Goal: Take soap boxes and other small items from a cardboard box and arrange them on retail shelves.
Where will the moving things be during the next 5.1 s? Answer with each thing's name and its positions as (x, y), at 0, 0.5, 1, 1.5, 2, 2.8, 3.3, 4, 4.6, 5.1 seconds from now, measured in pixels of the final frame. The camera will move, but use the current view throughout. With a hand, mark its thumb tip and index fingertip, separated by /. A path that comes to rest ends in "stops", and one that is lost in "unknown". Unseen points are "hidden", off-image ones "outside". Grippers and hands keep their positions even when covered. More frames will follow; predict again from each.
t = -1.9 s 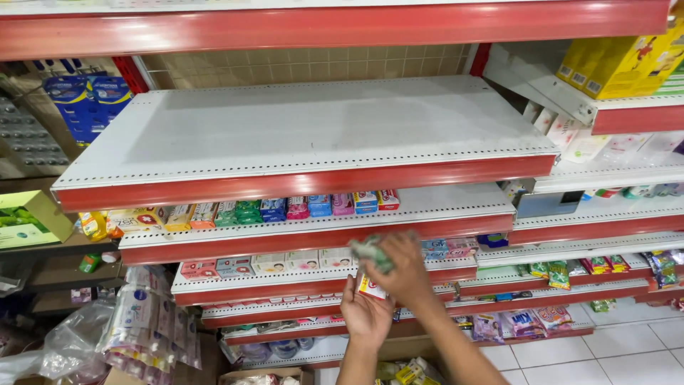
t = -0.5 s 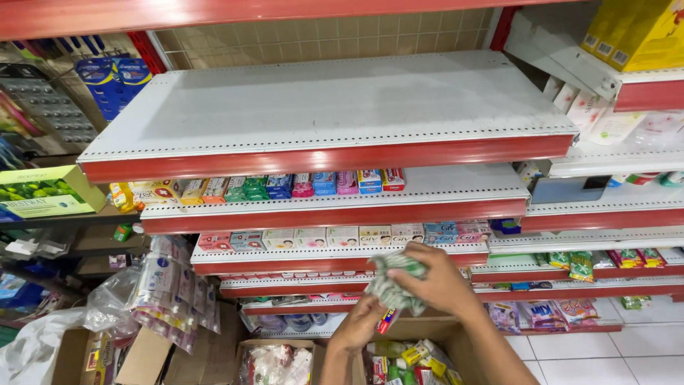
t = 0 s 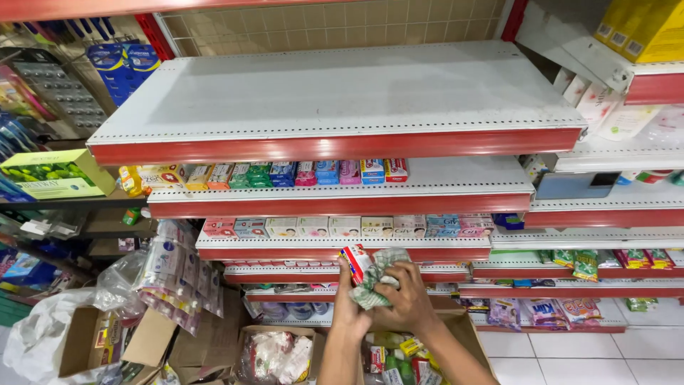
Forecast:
green checked cloth: (379, 278) (484, 88) (499, 96) (499, 96) (499, 96) hidden hidden hidden (469, 111) (371, 265)
red, white and yellow soap box: (356, 262) (370, 264) (387, 229) (403, 171) (401, 172) (394, 179) stops
red, white and yellow soap box: hidden hidden hidden hidden hidden (369, 334) (369, 358) (390, 334) (373, 284) hidden
left hand: (337, 261)/(370, 260) (359, 256)/(368, 256) (391, 245)/(377, 224) (390, 187)/(381, 162) (383, 183)/(385, 162) (360, 329)/(348, 314) (359, 378)/(350, 347) (367, 355)/(353, 339) (341, 277)/(377, 264) (339, 266)/(379, 250)
right hand: (367, 304)/(377, 285) (457, 105)/(474, 87) (410, 245)/(403, 220) (415, 180)/(414, 171) (409, 173)/(410, 165) (403, 342)/(401, 333) (373, 370)/(380, 356) (403, 343)/(404, 326) (457, 122)/(488, 86) (369, 285)/(365, 259)

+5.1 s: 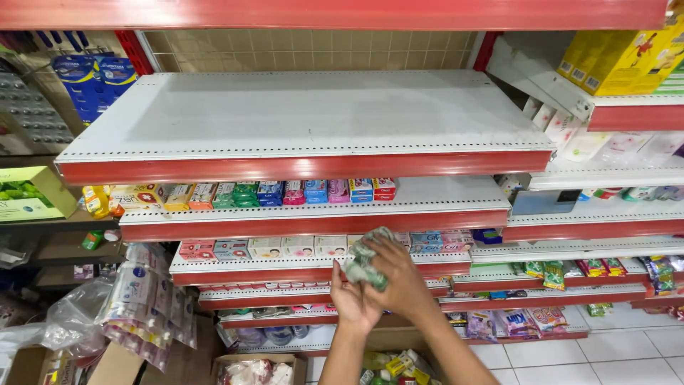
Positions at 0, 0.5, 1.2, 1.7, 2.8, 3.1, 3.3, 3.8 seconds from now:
green checked cloth: (369, 260) (366, 290) (410, 259) (424, 215) (487, 123) stops
red, white and yellow soap box: hidden hidden (351, 295) (365, 281) (401, 215) (387, 230) (401, 221) (397, 206)
left hand: (335, 265)/(372, 250) (357, 287)/(367, 273) (320, 286)/(360, 276) (341, 267)/(358, 269) (392, 232)/(377, 217) (399, 236)/(380, 221) (391, 233)/(386, 227) (389, 220)/(383, 216)
right hand: (367, 279)/(363, 254) (366, 307)/(367, 288) (403, 278)/(405, 273) (417, 228)/(434, 213) (404, 239)/(407, 218) (406, 236)/(405, 221) (416, 212)/(416, 202) (398, 225)/(400, 206)

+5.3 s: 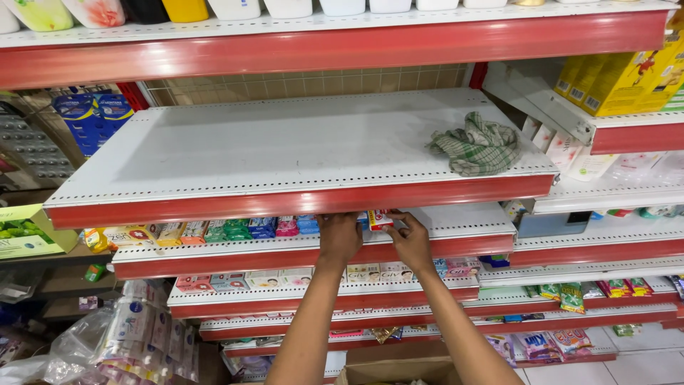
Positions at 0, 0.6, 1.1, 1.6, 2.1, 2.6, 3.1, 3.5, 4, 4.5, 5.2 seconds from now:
left hand: (357, 226)/(361, 208) (369, 228)/(362, 206) (364, 225)/(358, 204) (366, 225)/(363, 204) (359, 220)/(361, 203) (370, 225)/(359, 206) outside outside outside outside outside
right hand: (384, 227)/(386, 217) (382, 222)/(391, 199) (387, 222)/(389, 199) (369, 197)/(371, 192) (368, 195)/(373, 191) (412, 236)/(416, 230) outside outside outside outside outside

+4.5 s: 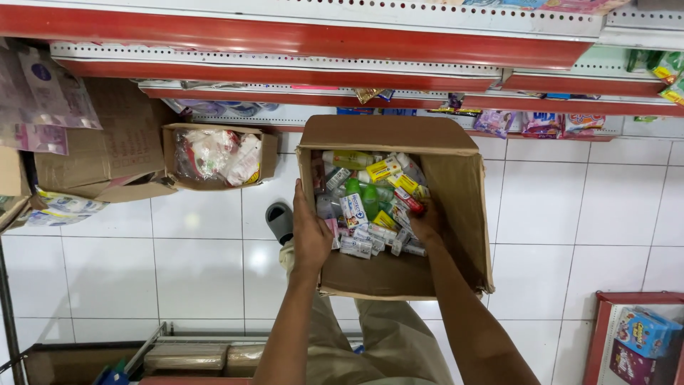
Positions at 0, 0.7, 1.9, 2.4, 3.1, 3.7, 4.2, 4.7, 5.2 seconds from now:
green checked cloth: hidden hidden hidden (352, 153) (417, 243) (398, 316) hidden hidden hidden
red and white Protect soap box: (408, 201) (391, 223) (287, 120) (313, 68) (279, 178) (347, 71) (466, 23) outside outside
left hand: (313, 218)/(295, 180) (317, 233)/(301, 185) (191, 83)/(286, 40) (218, 49)/(336, 40) (112, 78)/(338, 99) (326, 104)/(405, 96) (536, 90)/outside outside unknown
right hand: (408, 210)/(418, 200) (392, 227)/(400, 223) unknown

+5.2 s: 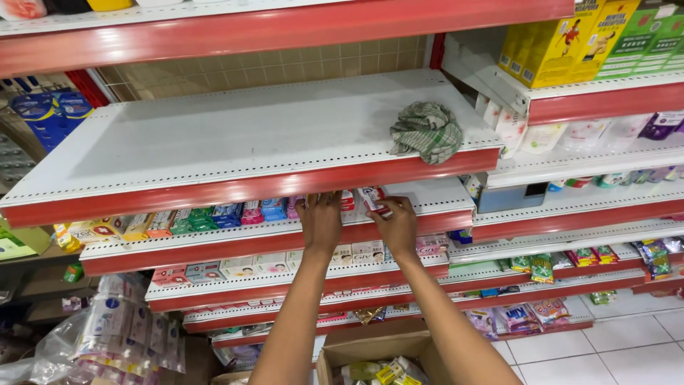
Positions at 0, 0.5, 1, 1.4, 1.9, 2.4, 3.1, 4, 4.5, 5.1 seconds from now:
green checked cloth: (426, 132) (426, 132) (426, 132) (426, 132) (426, 132) (426, 132) (393, 159) (336, 367) (377, 311) (450, 151)
red and white Protect soap box: (372, 200) (366, 196) (359, 206) stops
red and white Protect soap box: hidden hidden hidden hidden hidden outside (301, 356) (307, 340) (344, 350) (366, 312)
left hand: (329, 206)/(335, 189) (334, 205)/(340, 194) (327, 346)/(320, 331) outside outside (347, 381)/(363, 382) (279, 323)/(307, 321) (291, 324)/(328, 313) (326, 335)/(355, 334) (371, 318)/(340, 286)
right hand: (369, 210)/(378, 200) (373, 205)/(368, 196) (404, 343)/(402, 336) outside outside outside (392, 166)/(402, 161) (354, 379)/(344, 360) (391, 321)/(380, 307) (467, 167)/(469, 146)

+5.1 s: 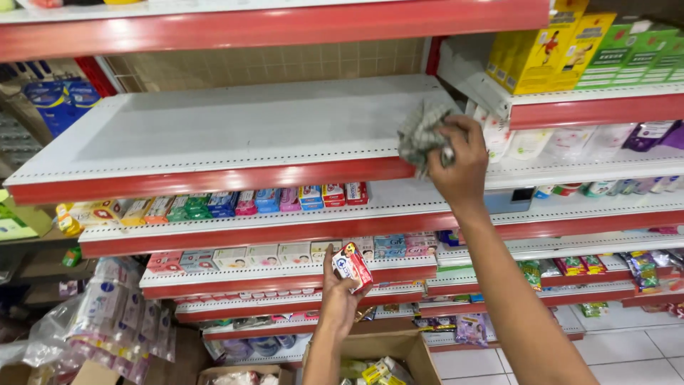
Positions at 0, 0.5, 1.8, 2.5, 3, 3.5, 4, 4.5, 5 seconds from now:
green checked cloth: (426, 135) (434, 130) (434, 130) (434, 130) (434, 130) (434, 130) (434, 130) (434, 130) (349, 199)
red and white Protect soap box: (352, 267) (361, 220) (357, 187) (353, 191) (353, 191) (353, 191) (353, 191) (353, 191) hidden
red and white Protect soap box: hidden hidden hidden hidden hidden outside (361, 374) (313, 308) (312, 288)
left hand: (355, 273)/(332, 248) (360, 233)/(353, 220) (348, 233)/(338, 205) (336, 262)/(326, 234) outside/(295, 366) outside/(294, 365) (330, 347)/(330, 337) (297, 295)/(322, 291) (297, 280)/(320, 272)
right hand: (438, 148)/(439, 130) (384, 224)/(383, 203) (364, 201)/(364, 191) (371, 214)/(374, 199) outside outside (371, 365)/(368, 375) (397, 147)/(406, 136) (338, 213)/(350, 179)

